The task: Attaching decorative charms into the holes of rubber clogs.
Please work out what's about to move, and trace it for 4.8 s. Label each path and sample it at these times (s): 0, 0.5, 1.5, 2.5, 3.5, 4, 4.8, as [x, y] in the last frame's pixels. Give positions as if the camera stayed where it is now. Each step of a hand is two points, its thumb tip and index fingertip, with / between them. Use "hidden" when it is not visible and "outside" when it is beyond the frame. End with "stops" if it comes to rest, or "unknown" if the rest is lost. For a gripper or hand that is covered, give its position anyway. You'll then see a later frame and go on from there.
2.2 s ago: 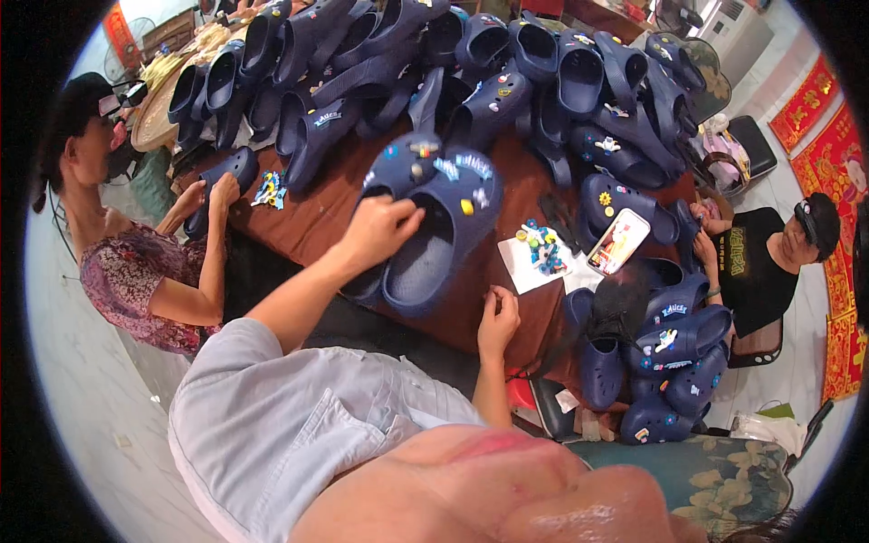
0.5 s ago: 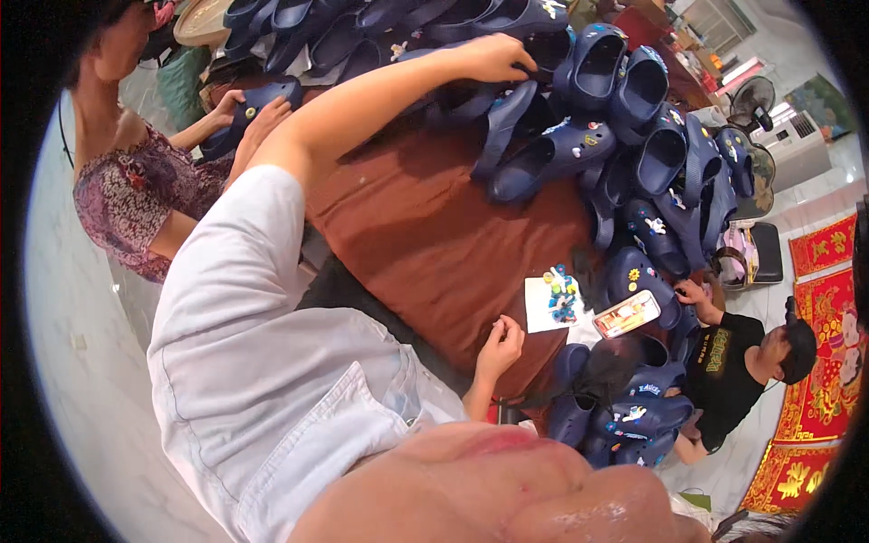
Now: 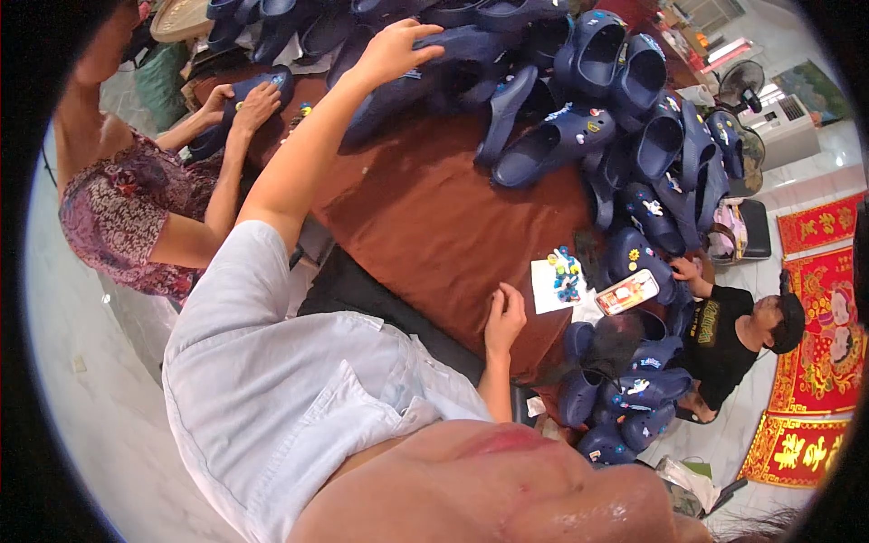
navy rubber clog: [523, 11] [523, 11] [573, 177] [487, 255] stops
navy rubber clog: hidden hidden hidden [447, 76] [431, 227] [435, 230] [439, 222]
white and yellow charm: hidden hidden [613, 181] [515, 241] [518, 247] hidden hidden
white cartoon figure charm: hidden outside [617, 125] [516, 208] [521, 215] stops
small pale charm: hidden hidden [588, 121] [492, 216] [499, 222] stops
left hand: [436, 53]/[441, 28] [461, 61]/[464, 29] [490, 5]/[496, 1] [431, 63]/[444, 37] [404, 229]/[407, 203] [414, 219]/[420, 198] [467, 279]/[488, 263]
right hand: [502, 292]/[504, 285] [529, 72]/[560, 62] [559, 227]/[598, 212] [480, 288]/[511, 269] [498, 286]/[514, 275] [521, 234]/[537, 239] [526, 247]/[530, 236]

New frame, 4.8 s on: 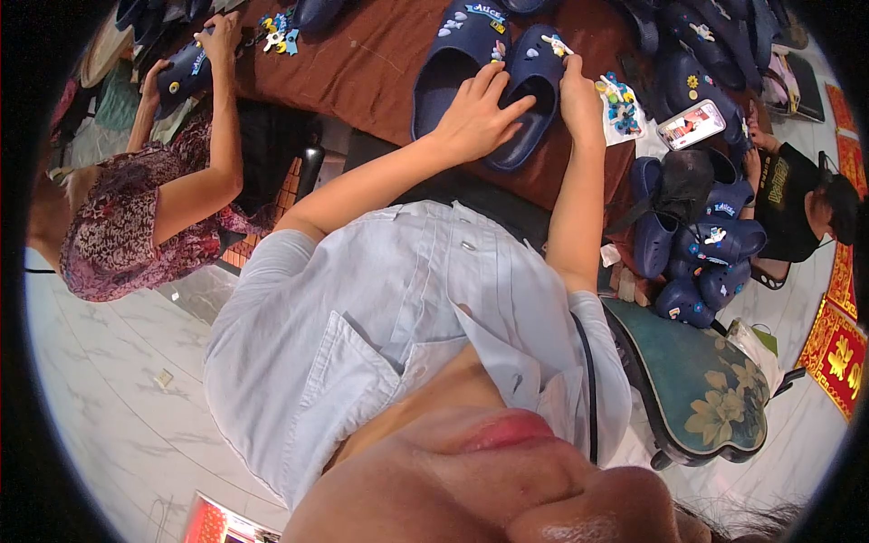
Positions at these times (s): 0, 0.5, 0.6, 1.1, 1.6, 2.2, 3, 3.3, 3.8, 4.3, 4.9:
navy rubber clog: [532, 95] [535, 92] [531, 92] [530, 92] [527, 99] [533, 102] [529, 108] [526, 107] [524, 103] [533, 104] [518, 106]
white cartoon figure charm: [557, 45] [556, 44] [556, 44] [554, 42] [551, 48] [611, 84] hidden hidden hidden hidden hidden
left hand: [511, 123]/[530, 100] [505, 121]/[514, 102] [504, 121]/[511, 101] [504, 122]/[510, 100] [501, 120]/[513, 100] [503, 121]/[515, 102] [505, 122]/[513, 102] [503, 122]/[515, 104] [502, 119]/[513, 100] [498, 130]/[516, 114] [497, 82]/[478, 87]
right hand: [570, 80]/[571, 68] [626, 110]/[627, 103] [635, 111]/[638, 109] [553, 40]/[570, 27] [540, 46]/[551, 41] [606, 86]/[618, 95] [521, 58]/[523, 50] [530, 54]/[529, 58] [532, 57]/[543, 61] [603, 70]/[604, 75] [511, 71]/[514, 58]

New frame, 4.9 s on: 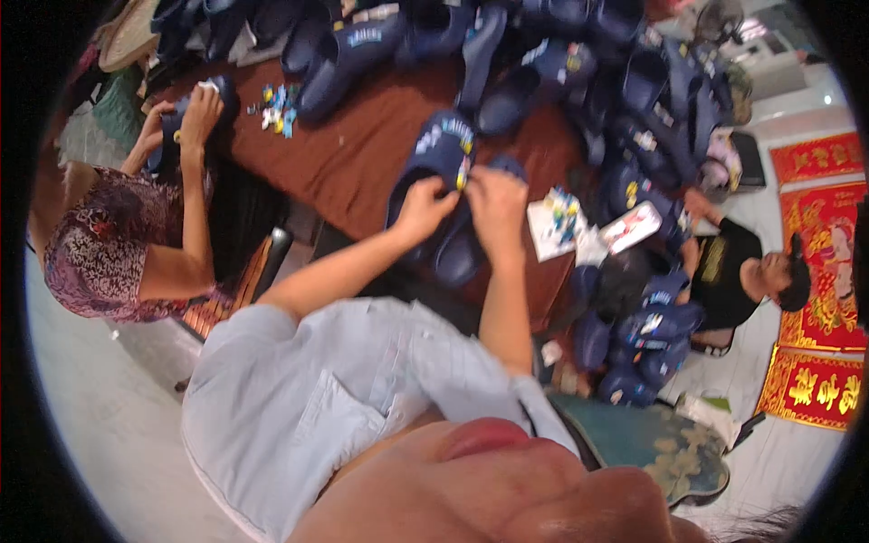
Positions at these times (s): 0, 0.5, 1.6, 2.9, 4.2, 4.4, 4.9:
navy rubber clog: [429, 174] [433, 178] [437, 177] [438, 181] [427, 189] stops
pink and yellow charm: [463, 175] [463, 178] [558, 205] hidden hidden hidden hidden
left hand: [458, 196]/[441, 200] [457, 195]/[439, 202] [463, 195]/[454, 185] [467, 197]/[459, 178] [441, 164]/[445, 163] [442, 167]/[445, 164] [447, 171]/[445, 166]
right hand: [472, 188]/[475, 176] [465, 186]/[466, 173] [554, 215]/[565, 207] [575, 201]/[574, 198] [449, 134]/[452, 122] [453, 129]/[454, 115] [459, 128]/[459, 123]

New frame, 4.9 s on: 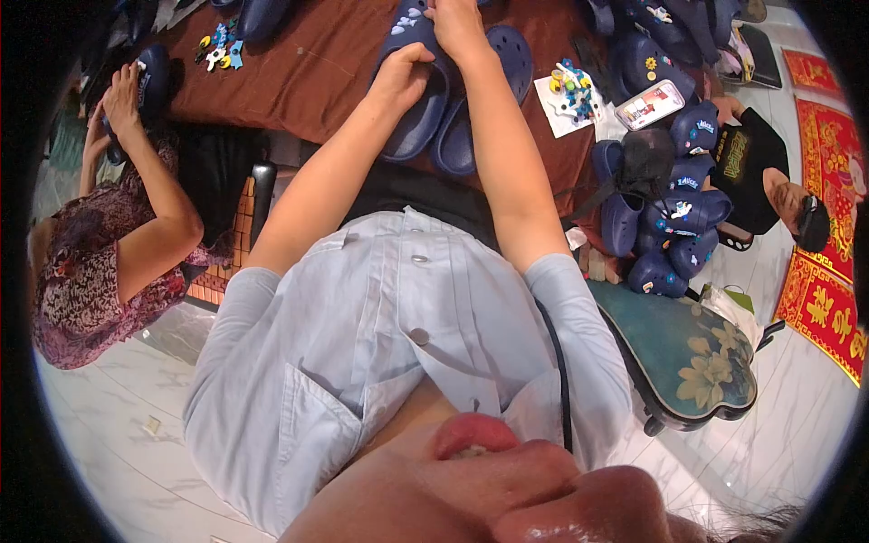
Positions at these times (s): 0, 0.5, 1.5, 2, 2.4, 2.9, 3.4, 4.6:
blue Alice lettering charm: [430, 7] [522, 11] hidden hidden hidden hidden hidden hidden
small yellow charm: hidden [450, 21] [448, 18] [447, 17] [516, 10] hidden hidden hidden
pale blue bow charm: [406, 20] [403, 22] [402, 22] [399, 21] [402, 22] [397, 22] [397, 24] [384, 22]
left hand: [428, 54]/[424, 49] [428, 51]/[429, 48] [430, 53]/[430, 51] [419, 52]/[423, 49] [425, 50]/[429, 45] [429, 51]/[421, 38] [426, 61]/[425, 45] [414, 45]/[415, 34]
right hand: [432, 8]/[431, 3] [529, 13]/[524, 8] [441, 20]/[441, 17] [442, 20]/[446, 14] [517, 10]/[521, 6] [555, 49]/[558, 40] [409, 21]/[402, 16] [378, 32]/[376, 25]

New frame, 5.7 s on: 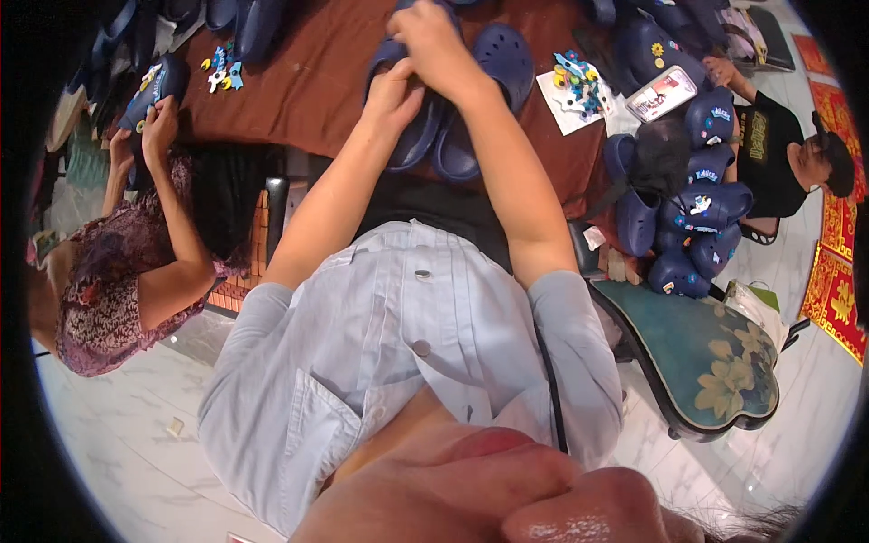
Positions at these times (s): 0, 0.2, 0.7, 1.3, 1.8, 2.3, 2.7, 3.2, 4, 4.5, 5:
navy rubber clog: [410, 87] [421, 79] [416, 80] [393, 71] stops
left hand: [422, 54]/[421, 45] [434, 59]/[427, 45] [432, 52]/[435, 50] [424, 79]/[418, 67] [452, 45]/[455, 39] [470, 11]/[472, 4] [543, 52]/[544, 48] [545, 42]/[542, 32] [464, 82]/[491, 57] [468, 87]/[492, 59] [468, 88]/[493, 59]
right hand: [405, 41]/[400, 32] [545, 36]/[544, 31] [600, 93]/[602, 85] [610, 111]/[616, 103] [592, 137]/[597, 128] [574, 140]/[575, 130] [563, 133]/[563, 124] [561, 134]/[561, 124] [575, 140]/[574, 132] [581, 91]/[585, 82] [567, 69]/[573, 64]

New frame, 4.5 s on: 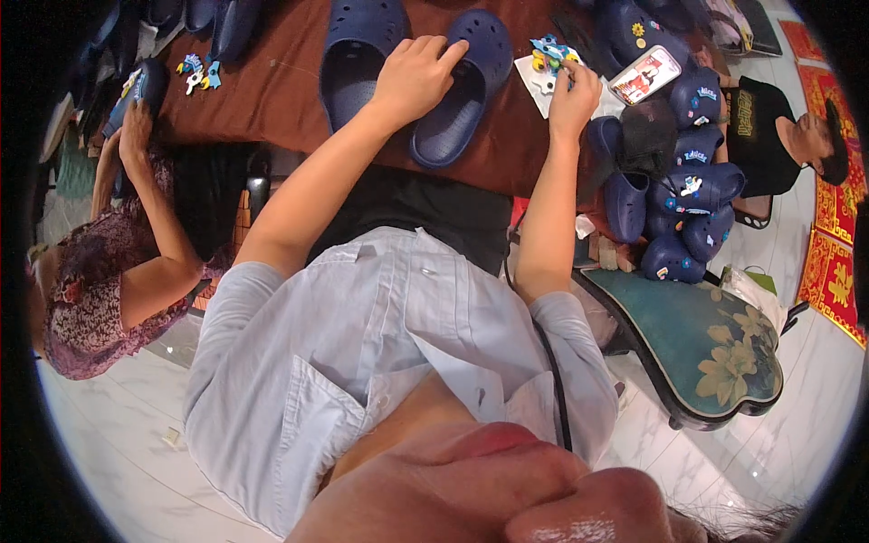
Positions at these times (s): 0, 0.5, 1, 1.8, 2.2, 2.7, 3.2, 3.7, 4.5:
right hand: [560, 73]/[563, 63] [545, 53]/[551, 48] [549, 47]/[555, 42] [502, 27]/[505, 24] [493, 29]/[498, 26] [484, 29]/[492, 24] [485, 28]/[488, 25] [505, 25]/[507, 22] [544, 44]/[545, 35]

